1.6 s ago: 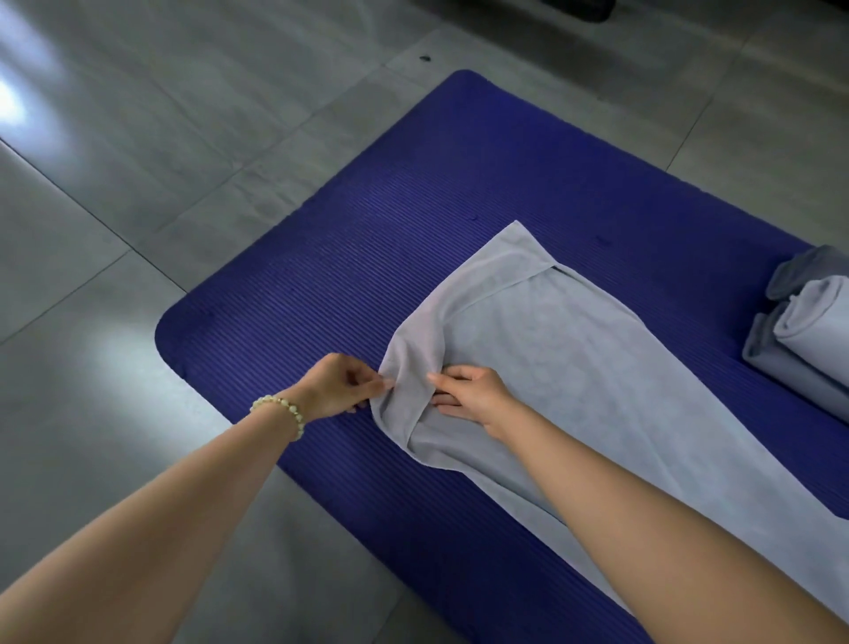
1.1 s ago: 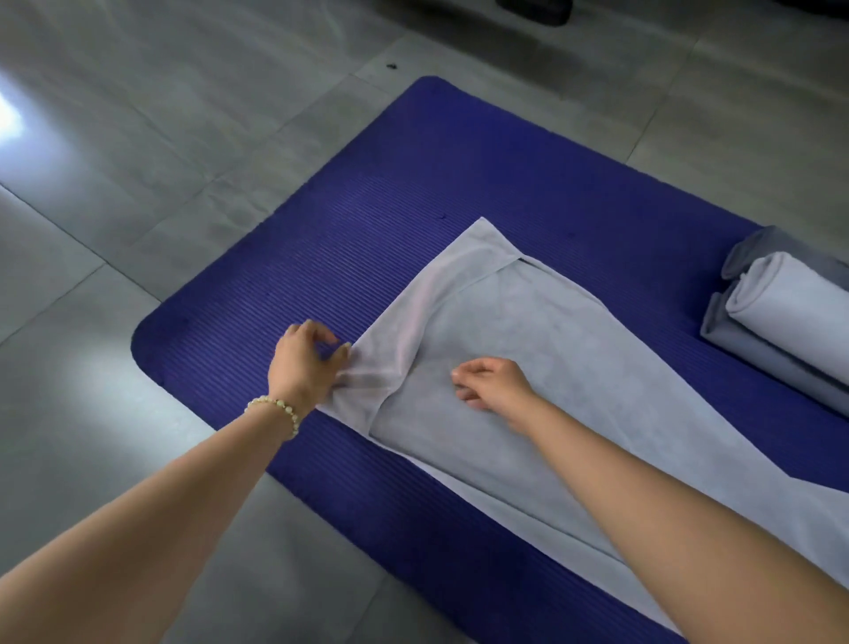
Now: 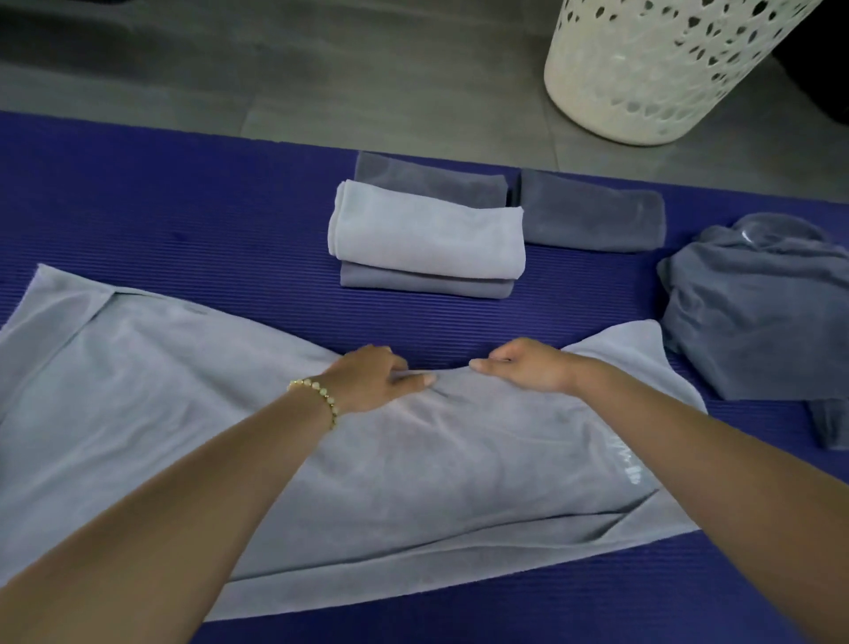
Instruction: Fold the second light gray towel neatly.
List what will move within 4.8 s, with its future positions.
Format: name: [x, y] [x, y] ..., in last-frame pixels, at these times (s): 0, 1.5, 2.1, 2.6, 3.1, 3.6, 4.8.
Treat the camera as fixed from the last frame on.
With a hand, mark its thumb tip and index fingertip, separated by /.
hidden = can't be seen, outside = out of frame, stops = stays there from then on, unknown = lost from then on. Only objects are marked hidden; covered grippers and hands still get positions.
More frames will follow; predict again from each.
light gray towel: [378, 465] [389, 452] [392, 505] [191, 487] [146, 466] [150, 531] [244, 582]
left hand: [434, 375]/[391, 392] [591, 599]/[591, 580] [655, 516]/[641, 520] [261, 451]/[275, 476] outside outside [240, 433]/[258, 467]
right hand: [466, 360]/[508, 373] [720, 522]/[757, 529] [632, 472]/[626, 496] [279, 425]/[270, 431] [48, 535]/[88, 541] [28, 530]/[32, 525] [281, 487]/[294, 481]

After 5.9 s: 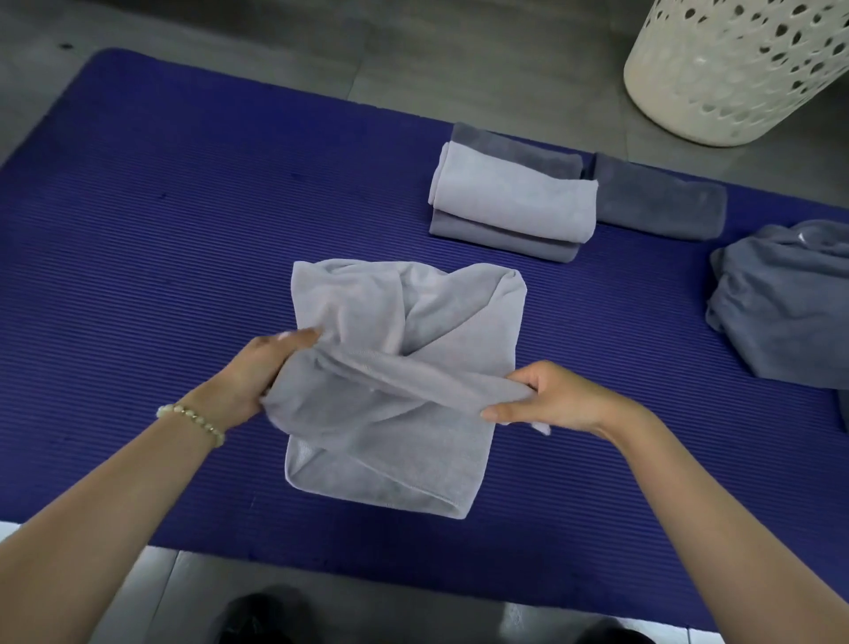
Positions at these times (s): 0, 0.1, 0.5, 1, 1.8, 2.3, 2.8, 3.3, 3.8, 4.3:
light gray towel: [405, 385] [398, 386] [403, 381] [408, 376] [418, 386] [437, 373] hidden hidden hidden hidden
left hand: [330, 325]/[341, 351] [340, 372]/[314, 403] [403, 305]/[374, 308] [400, 309]/[393, 324] [443, 335]/[462, 341] [443, 244]/[415, 305] unknown
right hand: [480, 414]/[486, 415] [493, 401]/[492, 399] [467, 327]/[459, 341] [478, 326]/[477, 320] [464, 315]/[466, 306] [538, 277]/[548, 273] unknown

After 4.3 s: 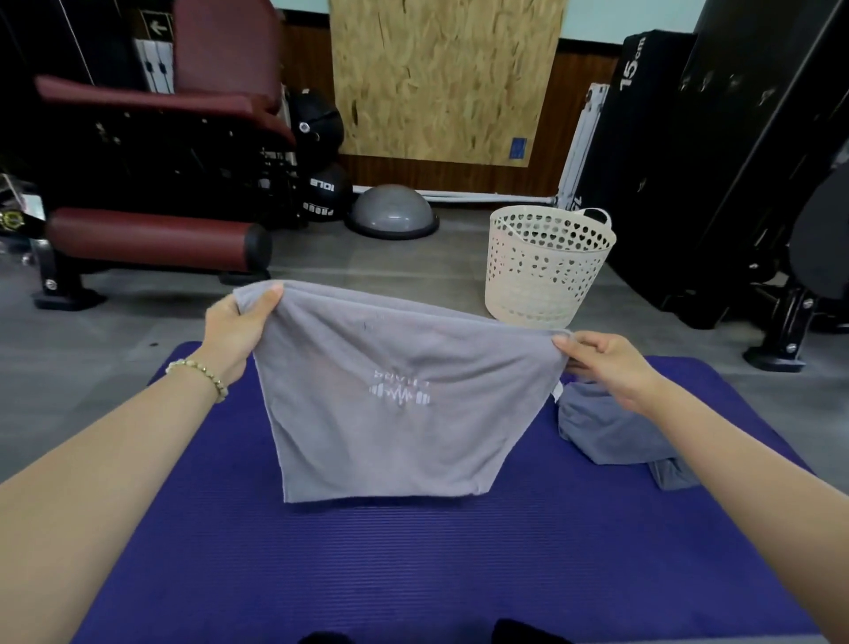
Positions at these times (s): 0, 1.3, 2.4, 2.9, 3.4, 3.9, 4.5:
light gray towel: [395, 398] [408, 547] [412, 531] [413, 532] [414, 515] [415, 518] [414, 524]
left hand: [281, 284]/[278, 291] [338, 496]/[332, 498] [346, 471]/[335, 457] [351, 481]/[345, 481] [340, 463]/[341, 473] [331, 508]/[327, 530] [335, 522]/[319, 524]
right hand: [553, 338]/[547, 349] [487, 499]/[493, 500] [487, 468]/[488, 463] [480, 488]/[484, 488] [490, 468]/[488, 472] [486, 516]/[488, 535] [496, 523]/[509, 523]

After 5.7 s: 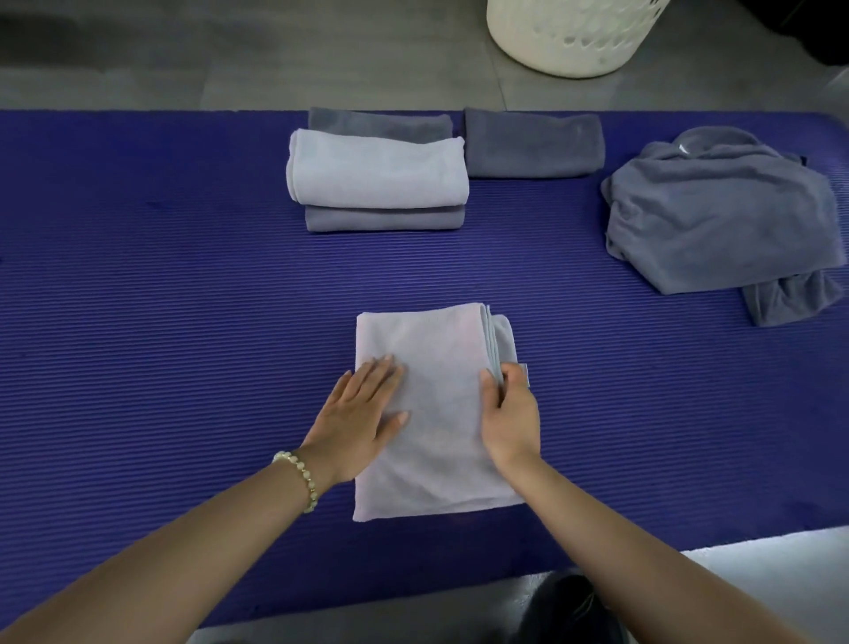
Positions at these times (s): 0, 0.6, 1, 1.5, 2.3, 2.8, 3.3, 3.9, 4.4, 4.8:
light gray towel: [432, 412] [446, 418] [448, 419] [448, 360] [399, 361] [397, 357] [392, 429] [393, 414] [393, 416] [404, 324]
left hand: [412, 413]/[400, 357] [427, 343]/[413, 305] [435, 350]/[410, 333] [438, 325]/[438, 328] [342, 410]/[312, 341] [369, 420]/[381, 360] [369, 435]/[317, 429] [327, 377]/[321, 399] [334, 388]/[308, 421] [353, 301]/[356, 317]
right hand: [486, 369]/[486, 381] [498, 393]/[511, 394] [496, 395]/[511, 397] [514, 397]/[535, 398] [483, 391]/[501, 355] [428, 441]/[420, 377] [445, 441]/[455, 446] [456, 389]/[466, 387] [448, 393]/[479, 404] [464, 310]/[457, 321]

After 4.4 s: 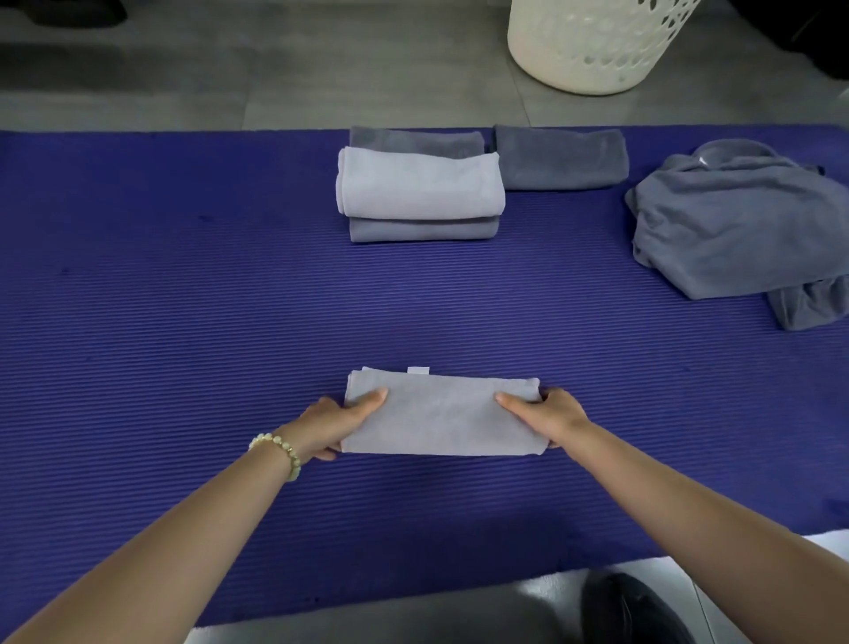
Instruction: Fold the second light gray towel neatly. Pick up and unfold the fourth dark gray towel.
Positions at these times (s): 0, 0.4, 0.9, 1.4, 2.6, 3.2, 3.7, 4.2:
light gray towel: [443, 414] [455, 327] [593, 195] [587, 199] [585, 207] stops
dark gray towel: [746, 232] [746, 232] [746, 232] [746, 232] [601, 321] [527, 359] [524, 394] [515, 360]
left hand: [389, 388]/[362, 419] [413, 304]/[408, 321] [553, 184]/[535, 179] [564, 223]/[561, 185] [602, 262]/[591, 291] [468, 312]/[454, 283] [496, 360]/[450, 364] [506, 257]/[488, 283]
right hand: [492, 393]/[519, 405] [510, 313]/[498, 325] [638, 175]/[637, 180] [626, 179]/[627, 182] [647, 255]/[638, 286] [515, 324]/[508, 315] [552, 353]/[570, 366] [532, 233]/[497, 264]

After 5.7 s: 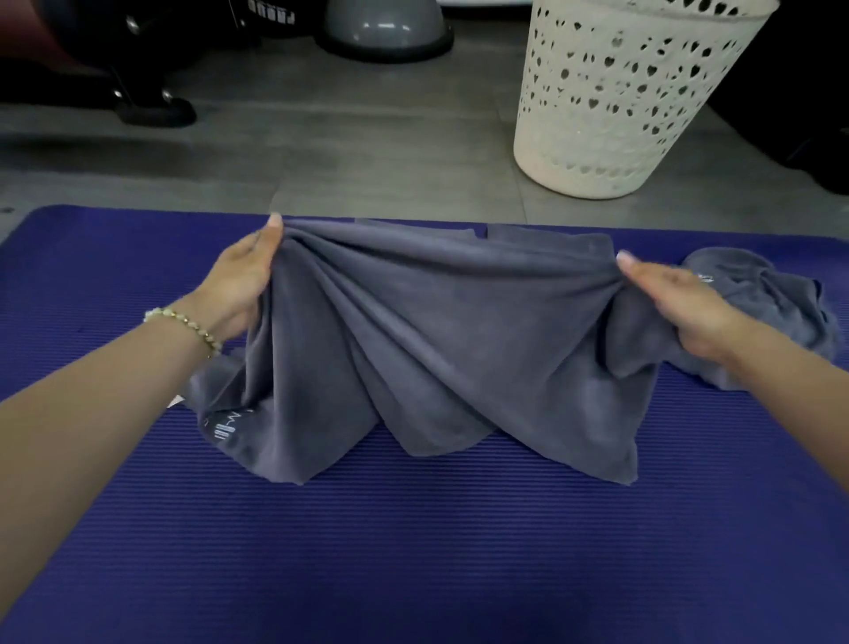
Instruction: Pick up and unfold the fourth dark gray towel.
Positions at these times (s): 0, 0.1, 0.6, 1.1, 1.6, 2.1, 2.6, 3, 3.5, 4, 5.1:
dark gray towel: [444, 332] [454, 300] [443, 457] [461, 472] [425, 449] [457, 472] [505, 454] [586, 393] [526, 404] [527, 422] [512, 401]
left hand: [282, 211]/[310, 236] [268, 170]/[303, 195] [406, 425]/[398, 441] [526, 396]/[508, 373] [537, 412]/[522, 432] [550, 383]/[540, 423] [608, 334]/[603, 337] [656, 222]/[661, 226] [654, 446]/[635, 456] [708, 550]/[692, 554] [293, 420]/[276, 394]
right hand: [613, 256]/[595, 278] [644, 195]/[614, 220] [553, 489]/[560, 510] [570, 403]/[570, 410] [584, 421]/[584, 465] [570, 402]/[561, 404] [610, 401]/[600, 388] [673, 445]/[647, 443] [721, 502]/[717, 512] [746, 523]/[762, 543] [392, 408]/[399, 377]

